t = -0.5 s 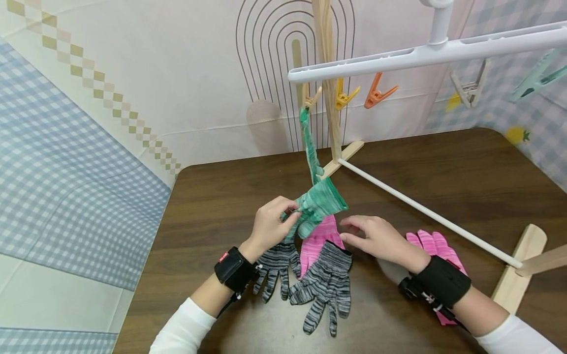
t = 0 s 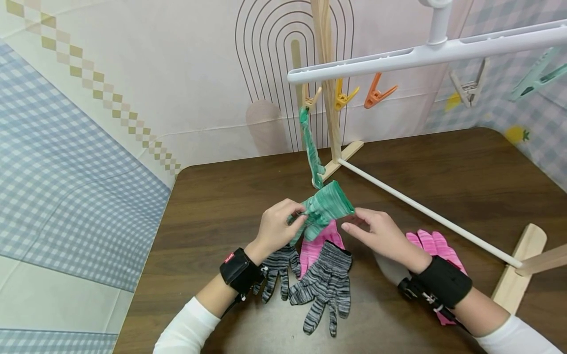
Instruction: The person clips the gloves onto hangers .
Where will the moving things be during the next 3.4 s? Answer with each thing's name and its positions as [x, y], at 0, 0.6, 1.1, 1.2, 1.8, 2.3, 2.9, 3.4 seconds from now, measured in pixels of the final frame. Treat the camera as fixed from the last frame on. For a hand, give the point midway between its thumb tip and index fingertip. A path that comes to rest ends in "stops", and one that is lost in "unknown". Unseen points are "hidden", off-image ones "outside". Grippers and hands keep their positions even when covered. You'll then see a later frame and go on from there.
green knit glove: [324, 208] [332, 211] [335, 212] stops
left hand: [307, 214] [316, 219] [320, 220] [322, 220] [326, 211] [326, 179] [336, 132] [342, 110]
right hand: [348, 225] [353, 213] [355, 209] [356, 208] [359, 207] stops

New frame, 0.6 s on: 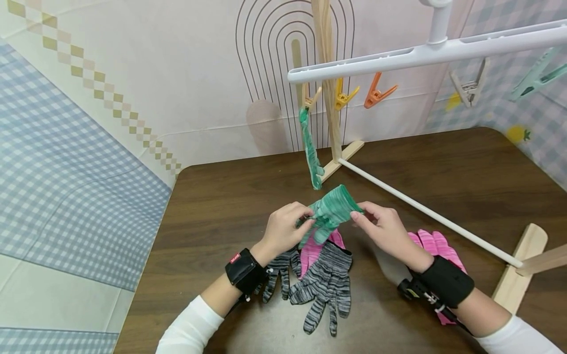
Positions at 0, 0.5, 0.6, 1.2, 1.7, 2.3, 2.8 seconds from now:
left hand: [316, 218] [320, 219] [322, 219] [326, 210] [326, 179] [336, 132] [342, 109]

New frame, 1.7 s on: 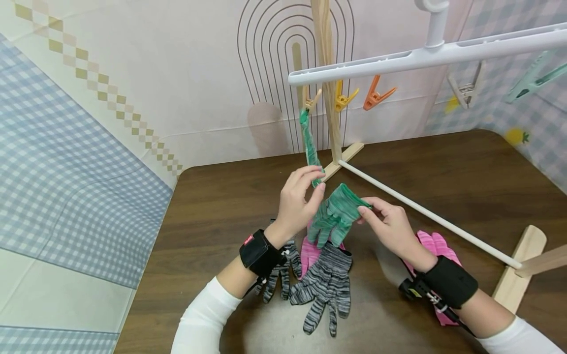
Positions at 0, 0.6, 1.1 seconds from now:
left hand: [326, 179] [336, 133] [342, 111]

